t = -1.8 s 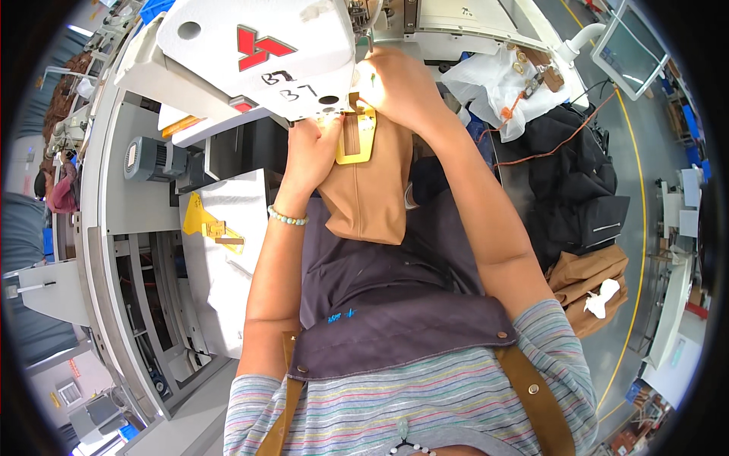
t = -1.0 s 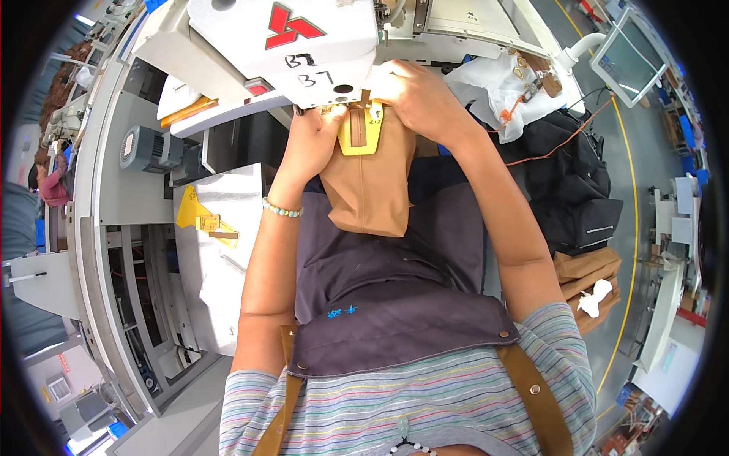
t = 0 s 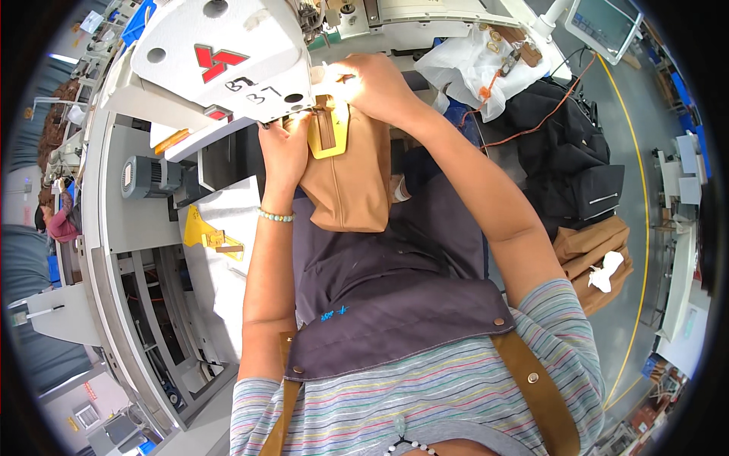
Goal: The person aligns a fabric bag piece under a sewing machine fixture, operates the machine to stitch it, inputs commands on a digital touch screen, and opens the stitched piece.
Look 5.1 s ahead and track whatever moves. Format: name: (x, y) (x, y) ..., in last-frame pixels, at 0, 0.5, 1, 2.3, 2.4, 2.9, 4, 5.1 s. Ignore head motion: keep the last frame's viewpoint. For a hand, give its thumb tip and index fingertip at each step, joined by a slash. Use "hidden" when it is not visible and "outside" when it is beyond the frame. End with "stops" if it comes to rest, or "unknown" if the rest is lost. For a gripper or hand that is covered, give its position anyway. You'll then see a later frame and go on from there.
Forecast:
left hand: (303, 112)/(291, 109) (307, 114)/(304, 110) (299, 137)/(290, 128) (334, 155)/(336, 136) (335, 149)/(336, 132) (333, 153)/(334, 141) (318, 155)/(316, 137) (324, 160)/(324, 147)
right hand: (331, 88)/(329, 79) (331, 89)/(333, 81) (342, 103)/(334, 88) (340, 104)/(353, 98) (340, 100)/(355, 94) (326, 103)/(346, 89) (349, 111)/(366, 106) (332, 99)/(352, 94)

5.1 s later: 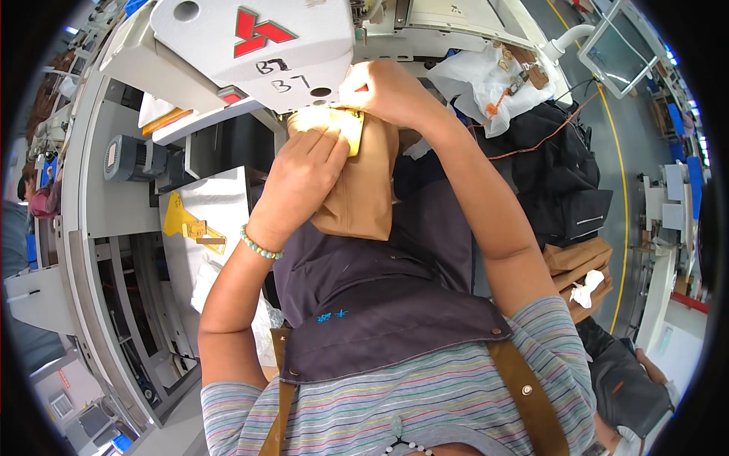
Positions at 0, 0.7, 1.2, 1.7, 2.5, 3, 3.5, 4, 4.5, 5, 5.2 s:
left hand: (335, 160)/(338, 147) (333, 164)/(338, 147) (319, 165)/(328, 133) (347, 173)/(340, 131) (350, 175)/(339, 136) (320, 156)/(322, 121) (362, 179)/(343, 140) stops
right hand: (347, 98)/(368, 95) (340, 99)/(355, 96) (340, 103)/(351, 98) (357, 117)/(348, 104) (352, 104)/(359, 87) (339, 101)/(348, 94) (363, 94)/(368, 87) (356, 100)/(354, 88) (344, 94)/(352, 88) (348, 105)/(351, 101) (348, 106)/(349, 102)

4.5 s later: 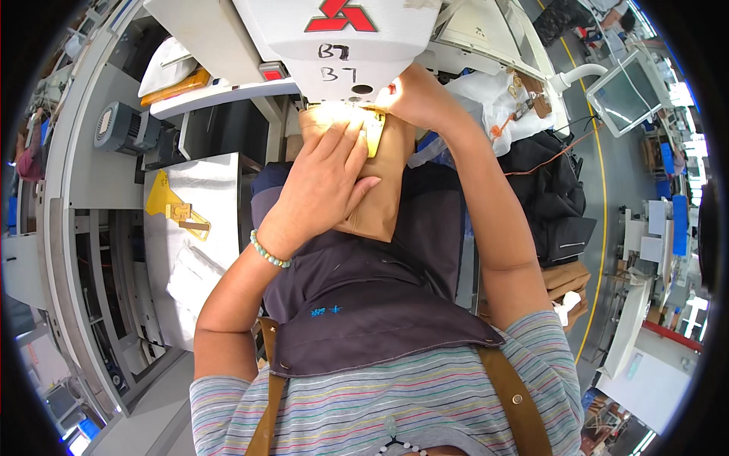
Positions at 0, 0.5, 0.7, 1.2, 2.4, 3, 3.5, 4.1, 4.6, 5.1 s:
right hand: (366, 95)/(372, 90) (369, 106)/(371, 104) (369, 108)/(369, 104) (367, 96)/(377, 92) (376, 101)/(391, 98) (388, 112)/(404, 111) (383, 108)/(399, 113) (380, 108)/(387, 104) (381, 105)/(385, 101) (372, 94)/(377, 85)

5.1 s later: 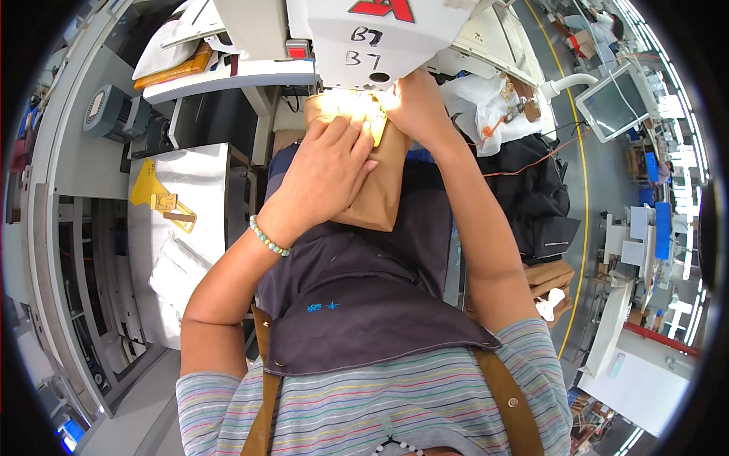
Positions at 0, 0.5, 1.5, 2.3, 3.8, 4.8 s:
tan fabric bag piece: (380, 171) (380, 171) (370, 163) (376, 168) (374, 167) (363, 158)
left hand: (369, 165)/(367, 131) (369, 165)/(368, 130) (351, 159)/(356, 108) (364, 163)/(367, 129) (365, 165)/(366, 131) (350, 156)/(350, 124)
right hand: (377, 87)/(382, 79) (383, 93)/(383, 89) (371, 93)/(381, 88) (375, 94)/(386, 92) (369, 96)/(379, 73) (371, 84)/(363, 62)

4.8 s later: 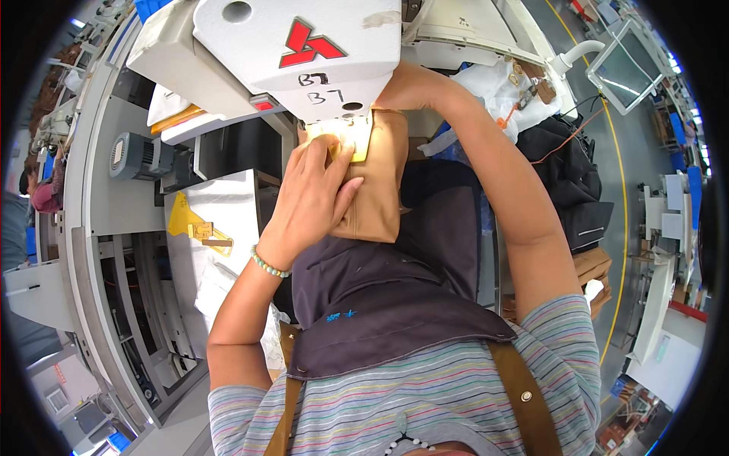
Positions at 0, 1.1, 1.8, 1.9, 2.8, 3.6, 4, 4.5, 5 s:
tan fabric bag piece: (370, 178) (371, 157) (371, 180) (370, 183) (367, 169) (362, 157) (364, 170) (370, 183) (360, 184)
left hand: (354, 180)/(348, 148) (346, 151)/(340, 128) (349, 179)/(344, 155) (348, 184)/(345, 162) (338, 167)/(339, 147) (320, 154)/(331, 135) (324, 170)/(336, 150) (328, 190)/(342, 165) (318, 188)/(328, 166)
right hand: (366, 101)/(356, 78) (373, 73)/(390, 72) (383, 98)/(396, 93) (376, 105)/(395, 100) (381, 87)/(377, 83) (369, 78)/(365, 72) (373, 89)/(384, 87) (373, 111)/(398, 104) (369, 106)/(393, 102)

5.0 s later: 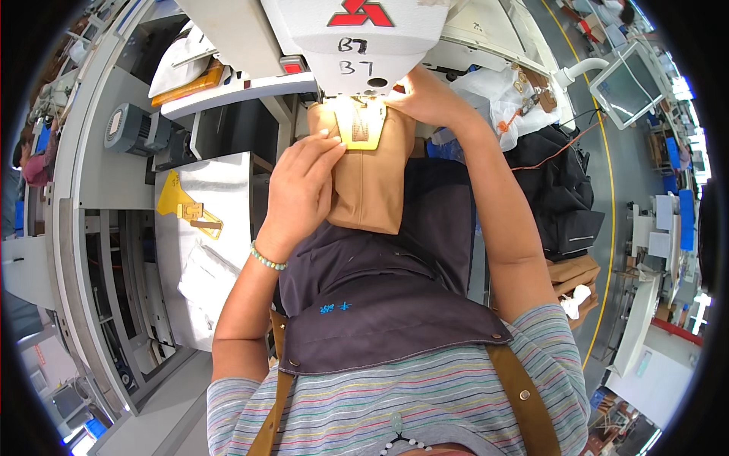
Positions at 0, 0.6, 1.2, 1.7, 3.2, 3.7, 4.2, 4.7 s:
tan fabric bag piece: (364, 169) (369, 173) (364, 163) (370, 158) (333, 158) stops
left hand: (326, 166)/(340, 144) (330, 113)/(323, 101) (333, 105)/(330, 98) (336, 102)/(335, 96) (297, 203)/(259, 193) unknown
right hand: (382, 92)/(406, 91) (409, 106)/(415, 105) (411, 100)/(417, 106) (416, 97)/(417, 106) (570, 107)/(581, 96) (578, 104)/(584, 98) (601, 82)/(612, 82) (569, 99)/(583, 99)

